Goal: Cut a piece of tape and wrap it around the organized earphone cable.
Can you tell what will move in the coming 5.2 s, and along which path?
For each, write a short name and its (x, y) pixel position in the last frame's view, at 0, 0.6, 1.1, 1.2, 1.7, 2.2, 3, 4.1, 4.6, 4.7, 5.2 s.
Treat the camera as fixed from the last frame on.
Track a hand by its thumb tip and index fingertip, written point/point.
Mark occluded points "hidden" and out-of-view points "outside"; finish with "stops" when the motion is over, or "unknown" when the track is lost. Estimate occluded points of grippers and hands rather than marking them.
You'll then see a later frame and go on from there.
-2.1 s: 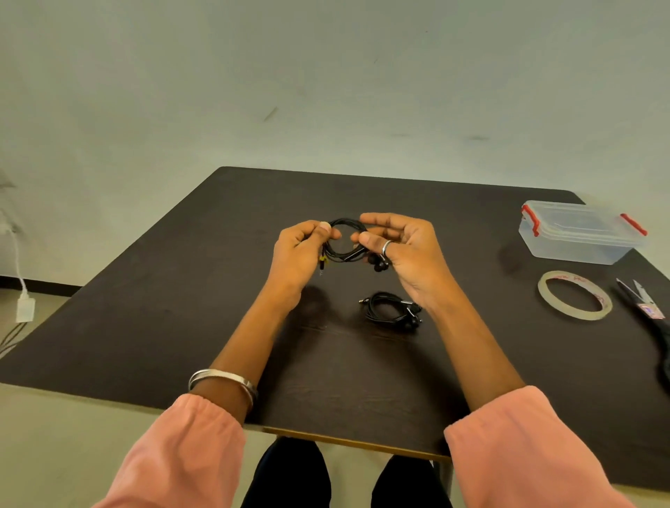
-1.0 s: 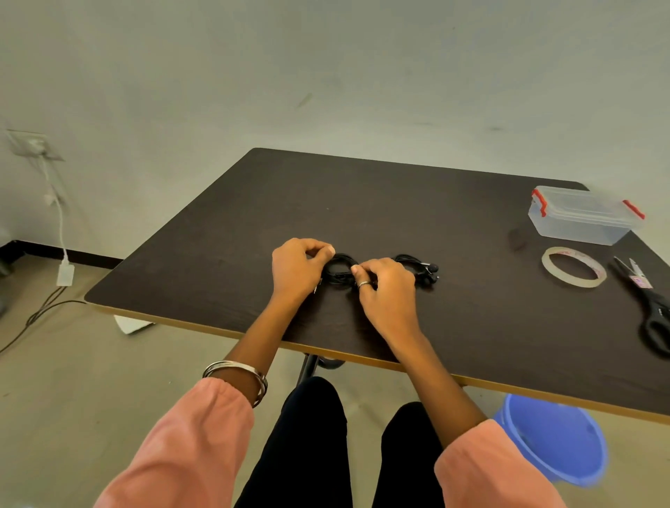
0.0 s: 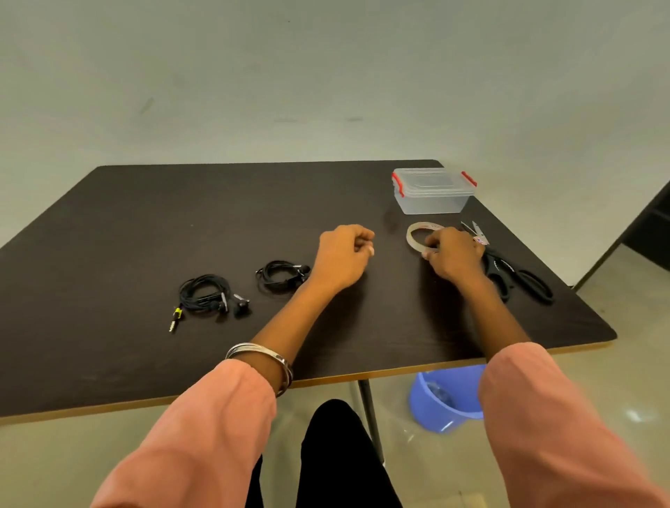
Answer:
roll of clear tape: (426, 237) (318, 220) (268, 228) (267, 228) (271, 223) (274, 226) (274, 223) (279, 211) (279, 217) (280, 216) (265, 213)
left hand: (366, 246)/(370, 235) (300, 225)/(294, 211) (250, 221)/(246, 220) (246, 221)/(248, 222) (268, 229)/(269, 216) (252, 232)/(261, 217) (245, 219)/(258, 216) (264, 216)/(262, 202) (275, 217)/(275, 204) (273, 216)/(274, 206) (251, 212)/(260, 214)
right hand: (427, 254)/(424, 246) (340, 232)/(328, 228) (286, 241)/(272, 225) (287, 240)/(273, 222) (280, 225)/(276, 213) (291, 231)/(284, 229) (293, 225)/(280, 220) (298, 203)/(296, 192) (286, 205)/(286, 198) (288, 203)/(288, 193) (268, 241)/(267, 190)

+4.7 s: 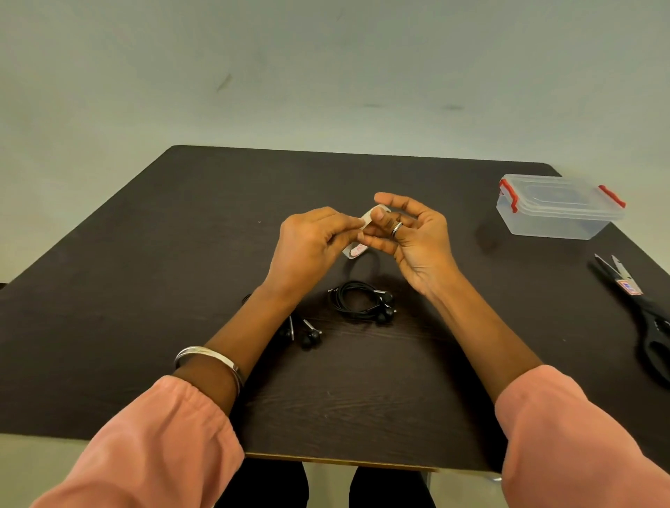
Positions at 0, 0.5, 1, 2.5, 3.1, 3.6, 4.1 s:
roll of clear tape: (365, 230) (346, 223) (362, 227) (366, 242) (405, 251) (415, 263) (458, 270)
left hand: (357, 229)/(359, 217) (329, 220)/(340, 223) (346, 222)/(348, 222) (344, 248)/(341, 239) (337, 248)/(342, 236) (354, 259)/(354, 255) (375, 253)/(373, 251)
right hand: (375, 213)/(375, 200) (345, 258)/(351, 194) (352, 251)/(364, 181) (358, 258)/(353, 204) (422, 275)/(403, 264) (402, 278)/(404, 273) (444, 275)/(449, 271)

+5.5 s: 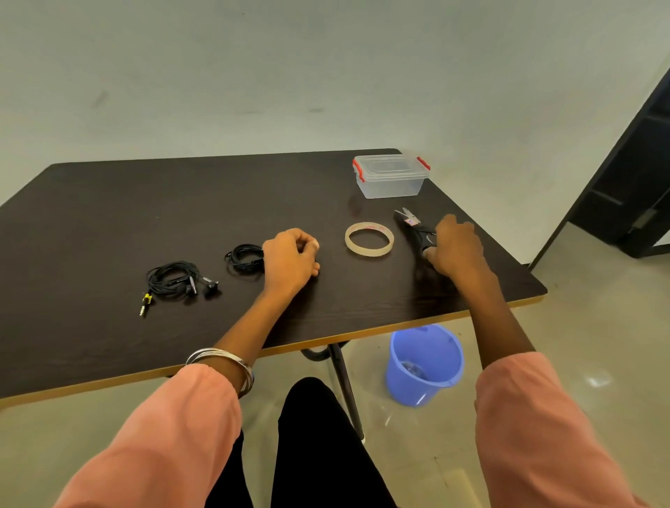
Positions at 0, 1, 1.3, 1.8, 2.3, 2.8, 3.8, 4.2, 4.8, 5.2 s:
roll of clear tape: (370, 239) (370, 239) (370, 239) (370, 239) (354, 243) (356, 241) stops
black-handled scissors: (423, 233) (366, 237) (364, 235) (376, 237) (371, 238) (369, 197) (410, 246) stops
piece of clear tape: hidden hidden hidden hidden hidden hidden (278, 233) (211, 238) (185, 233) (175, 241)
left hand: (313, 239)/(315, 240) (305, 240)/(314, 239) (308, 241)/(316, 241) (295, 238)/(303, 241) (340, 268)/(347, 272) (338, 262)/(345, 269) (263, 243)/(280, 235) (203, 243)/(207, 224) (129, 248)/(134, 252) (158, 265)/(159, 266)
right hand: (424, 251)/(445, 227) (395, 261)/(384, 206) (398, 255)/(388, 217) (388, 278)/(402, 226) (379, 267)/(393, 224) (366, 231)/(394, 193) (296, 212)/(283, 243) (211, 242)/(218, 231) (191, 230)/(201, 215) (181, 234)/(190, 216)

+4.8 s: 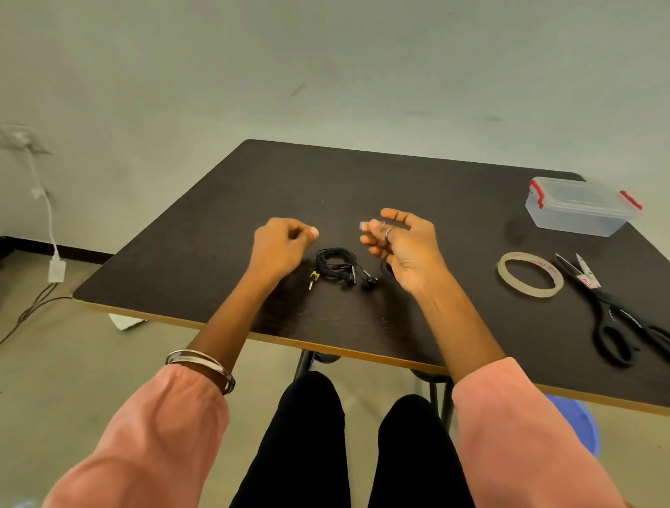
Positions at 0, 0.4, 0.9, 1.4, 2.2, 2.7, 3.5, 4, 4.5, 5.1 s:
coiled black earphones with yellow plug: (336, 265) (340, 265) (343, 257) (340, 261) (347, 249) (347, 252) (346, 254) (351, 248) (351, 250) (354, 259)
piece of clear tape: (363, 226) (353, 231) (346, 228) (348, 229) (351, 230) (348, 232) hidden hidden hidden hidden
left hand: (314, 228)/(314, 232) (328, 247)/(327, 249) (338, 240)/(343, 237) (338, 238)/(339, 233) (340, 231)/(343, 226) (337, 228)/(344, 220) (325, 234)/(334, 228) (329, 227)/(342, 225) (338, 233)/(345, 215) (345, 239)/(359, 232)
right hand: (370, 225)/(381, 213) (360, 226)/(371, 211) (357, 225)/(362, 200) (353, 254)/(346, 207) (382, 207)/(399, 179) (358, 239)/(368, 200) (338, 238)/(356, 210) (344, 245)/(365, 212) (345, 248)/(363, 217) (351, 246)/(369, 216)

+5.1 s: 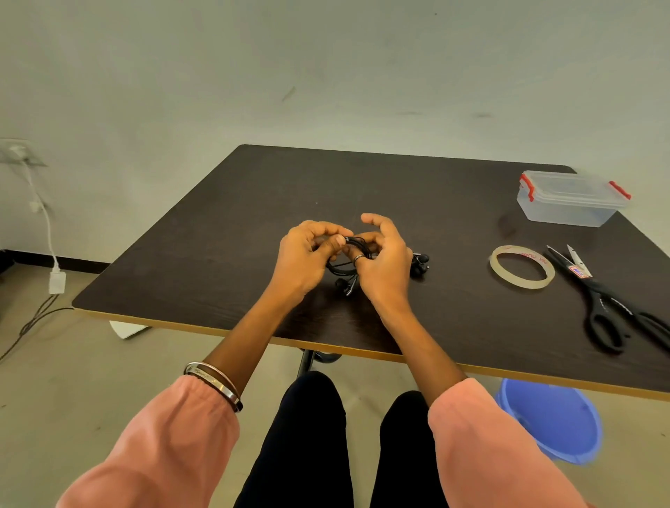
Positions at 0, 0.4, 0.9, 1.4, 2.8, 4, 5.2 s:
coiled black earphones with yellow plug: (348, 258) (348, 263) (345, 262) (342, 269) (346, 267) (346, 264) (334, 284)
left hand: (338, 238)/(351, 231) (341, 241)/(353, 239) (343, 245)/(351, 237) (342, 253)/(349, 245) (339, 245)/(329, 234) (339, 244)/(341, 241) (329, 238)/(312, 245)
right hand: (344, 245)/(360, 215) (360, 247)/(365, 217) (359, 248)/(368, 219) (351, 230)/(364, 214) (348, 254)/(350, 226) (360, 241)/(364, 232) (394, 251)/(391, 252)

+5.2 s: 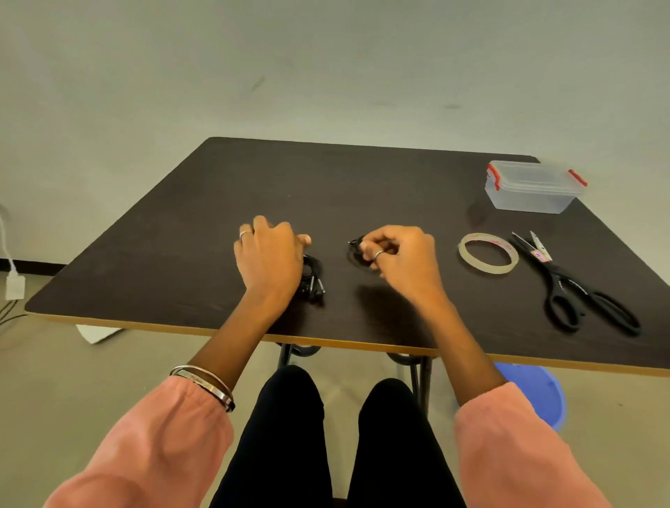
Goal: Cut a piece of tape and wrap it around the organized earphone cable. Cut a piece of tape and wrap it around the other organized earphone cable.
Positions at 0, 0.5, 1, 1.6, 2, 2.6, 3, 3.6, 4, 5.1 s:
black-handled scissors: (555, 273) (555, 273) (555, 273) (555, 273) (555, 273) (555, 273) (557, 276) (566, 248) (493, 231) (513, 223)
left hand: (300, 230)/(284, 238) (454, 251)/(447, 239) (456, 246)/(454, 251) (457, 252)/(452, 242) (455, 252)/(462, 245) (452, 244)/(449, 222) (448, 244)/(447, 231) (448, 244)/(452, 231) (446, 245)/(450, 229) (442, 239)/(431, 221)
right hand: (366, 241)/(362, 242) (461, 259)/(470, 253) (471, 257)/(474, 261) (473, 257)/(474, 261) (486, 259)/(479, 261) (500, 271)/(502, 260) (574, 298)/(600, 293) (576, 270)/(601, 256) (486, 261)/(513, 232) (540, 255)/(555, 201)

